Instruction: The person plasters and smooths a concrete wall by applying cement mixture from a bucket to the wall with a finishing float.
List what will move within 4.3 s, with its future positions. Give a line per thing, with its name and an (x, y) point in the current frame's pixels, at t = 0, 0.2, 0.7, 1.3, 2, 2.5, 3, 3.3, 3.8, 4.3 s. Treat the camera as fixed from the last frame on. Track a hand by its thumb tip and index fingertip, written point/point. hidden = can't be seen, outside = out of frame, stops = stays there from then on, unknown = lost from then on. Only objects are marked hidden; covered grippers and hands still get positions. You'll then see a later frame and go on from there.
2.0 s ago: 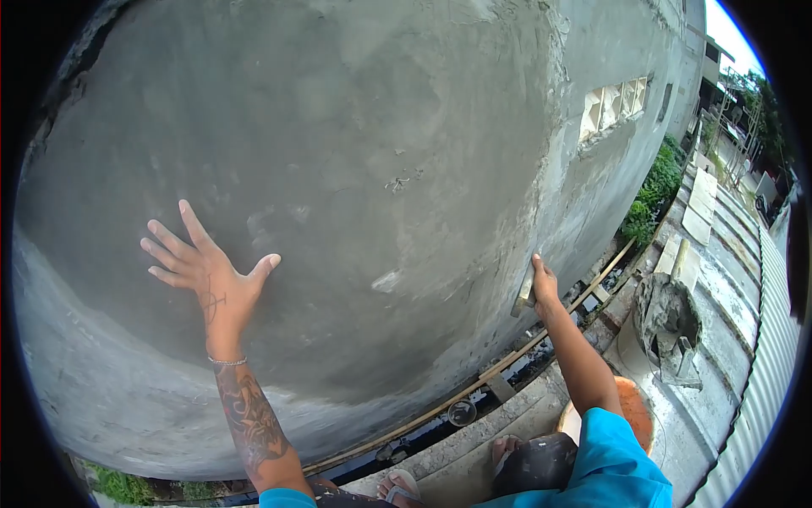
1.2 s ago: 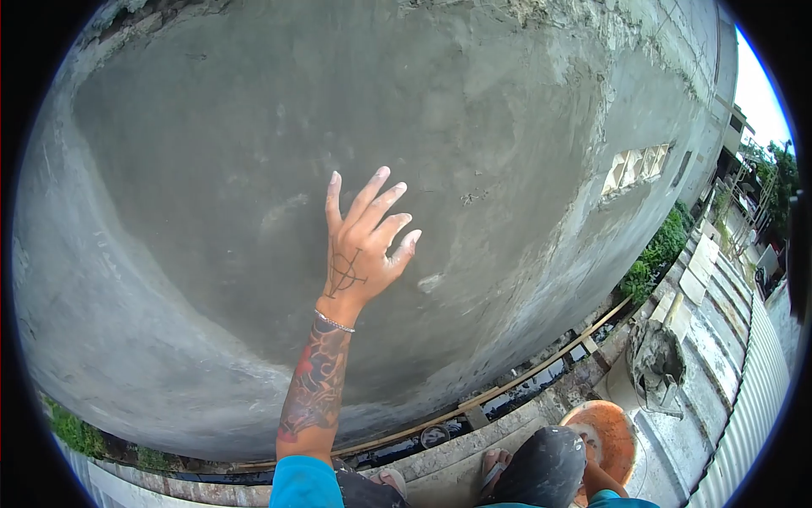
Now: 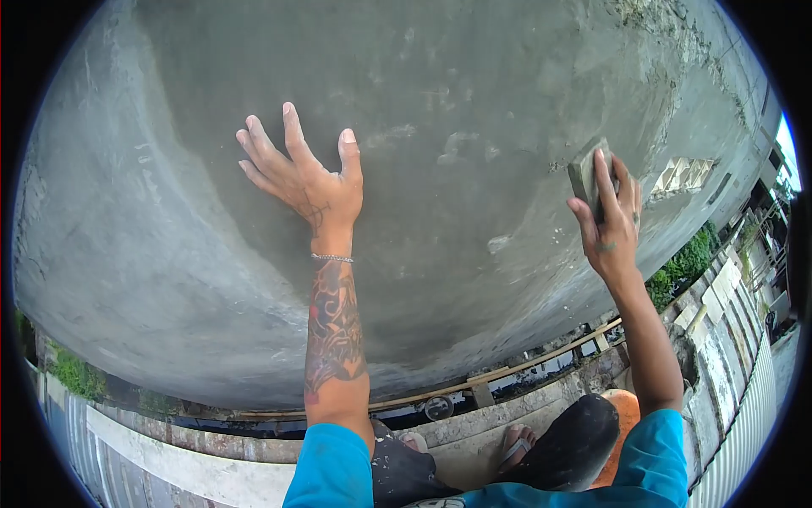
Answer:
rectangular finishing float: (590, 180) (527, 72) (633, 231) (661, 323) (667, 368) (696, 352) (685, 356) (660, 371) (656, 367) (664, 361)
left hand: (346, 133)/(288, 103) (310, 145)/(253, 120) (313, 144)/(252, 120) (260, 137)/(212, 137) (253, 151)/(208, 157) (262, 140)/(215, 137) (257, 141)/(214, 138) (256, 142)/(212, 145) (265, 144)/(221, 148) (267, 138)/(221, 141)
right hand: (571, 200)/(596, 153) (497, 77)/(516, 35) (513, 20)/outside (657, 310)/(666, 304) (673, 358)/(674, 360) (710, 339)/(699, 337) (703, 334)/(693, 340) (676, 360)/(677, 363) (664, 352)/(664, 361) (675, 359)/(673, 360)

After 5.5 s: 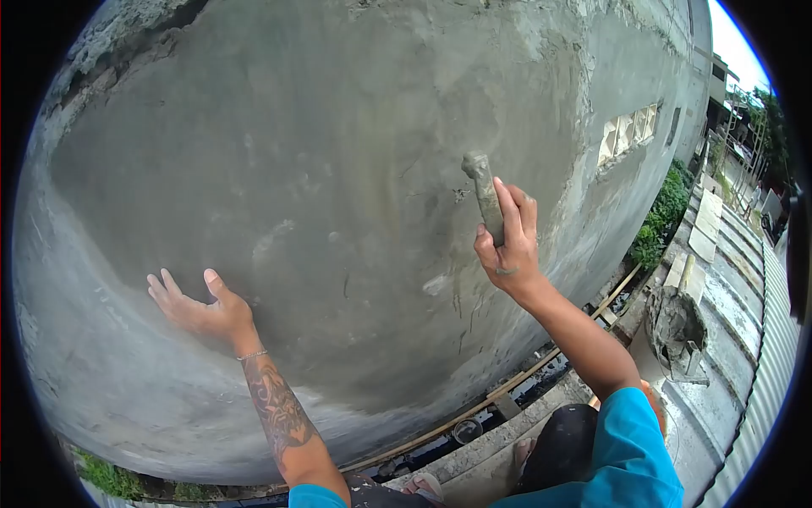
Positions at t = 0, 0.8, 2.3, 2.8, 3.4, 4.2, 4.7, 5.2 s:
rectangular finishing float: (488, 203) (355, 247) (380, 263) (422, 93) (342, 90) (390, 146) (354, 114) (333, 208)
right hand: (484, 230)/(497, 181) (362, 276)/(363, 227) (382, 283)/(349, 257) (388, 120)/(429, 65) (329, 131)/(315, 83) (385, 175)/(373, 137) (344, 137)/(335, 95) (340, 229)/(310, 202)

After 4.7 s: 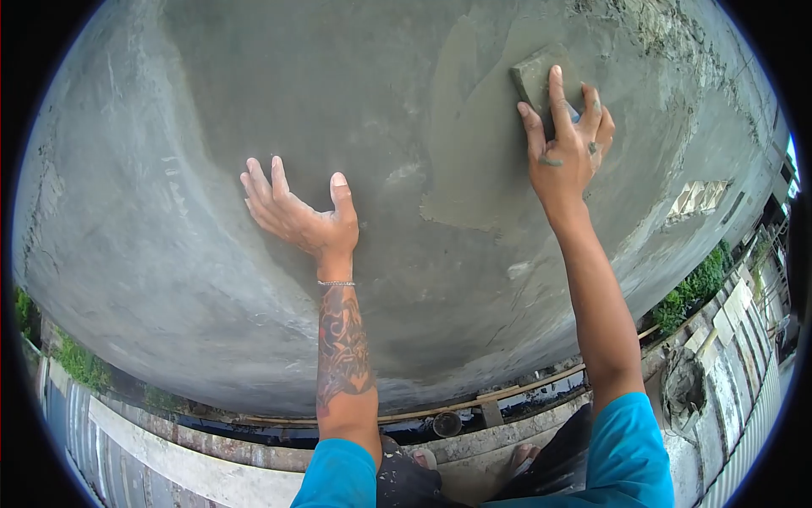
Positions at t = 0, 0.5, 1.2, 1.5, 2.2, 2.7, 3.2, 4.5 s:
rectangular finishing float: (551, 94) (491, 164) (472, 271) (580, 36) (494, 163) (519, 164) (522, 28) (534, 163)
right hand: (529, 107)/(544, 70) (482, 186)/(480, 149) (470, 284)/(444, 274) (536, 51)/(561, 19) (476, 188)/(471, 149) (499, 182)/(498, 141) (497, 61)/(502, 5) (506, 185)/(520, 144)

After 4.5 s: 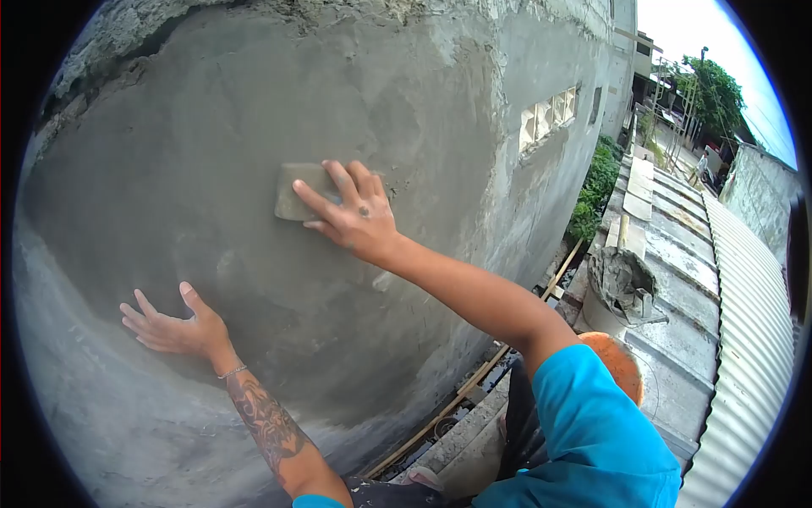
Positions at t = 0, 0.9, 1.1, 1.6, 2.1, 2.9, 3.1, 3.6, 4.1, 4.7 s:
rectangular finishing float: (322, 193) (311, 262) (319, 121) (322, 252) (300, 260) (354, 75) (307, 237) (308, 271) (267, 217) (233, 199)
right hand: (313, 223)/(296, 187) (303, 273)/(273, 256) (301, 155)/(289, 103) (303, 271)/(292, 236) (287, 275)/(286, 239) (336, 66)/(374, 41) (304, 261)/(276, 236) (311, 294)/(276, 279) (270, 241)/(246, 211) (235, 222)/(215, 188)

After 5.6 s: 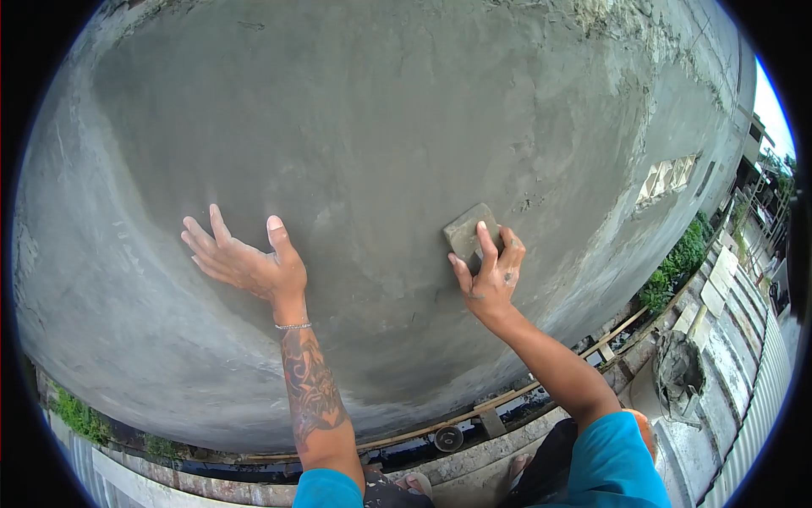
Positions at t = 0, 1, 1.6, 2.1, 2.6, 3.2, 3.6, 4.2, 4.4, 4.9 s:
rectangular finishing float: (477, 239) (534, 71) outside (527, 321) (656, 428) (688, 364) (670, 384) (679, 368) (682, 367) (689, 360)
right hand: (454, 248)/(481, 216) (515, 55)/(563, 42) (409, 26)/outside (524, 341)/(526, 306) (671, 413)/(654, 416) (696, 338)/(693, 349) (675, 362)/(677, 369) (692, 349)/(683, 355) (697, 349)/(689, 353) (708, 349)/(699, 350)

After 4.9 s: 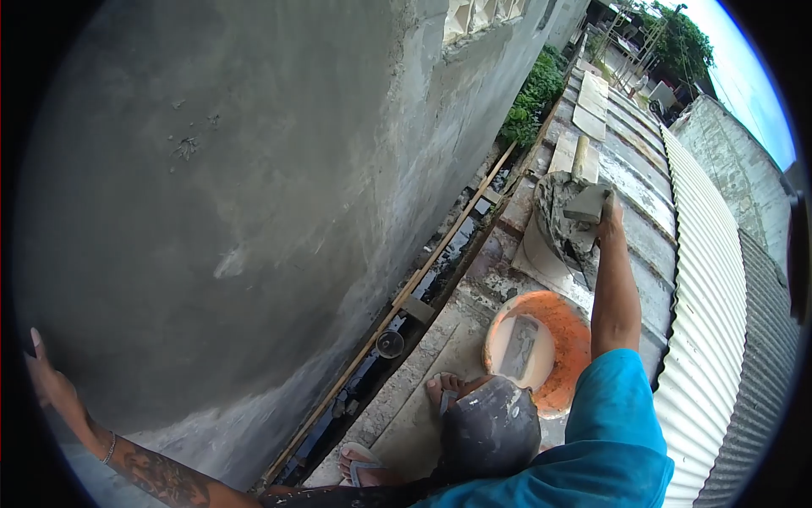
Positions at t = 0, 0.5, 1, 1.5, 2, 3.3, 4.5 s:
rectangular finishing float: (587, 204) (566, 212) (579, 199) (545, 132) hidden hidden hidden
right hand: (609, 188)/(597, 189) (573, 193)/(569, 196) (600, 195)/(591, 191) (578, 127)/(553, 110) unknown

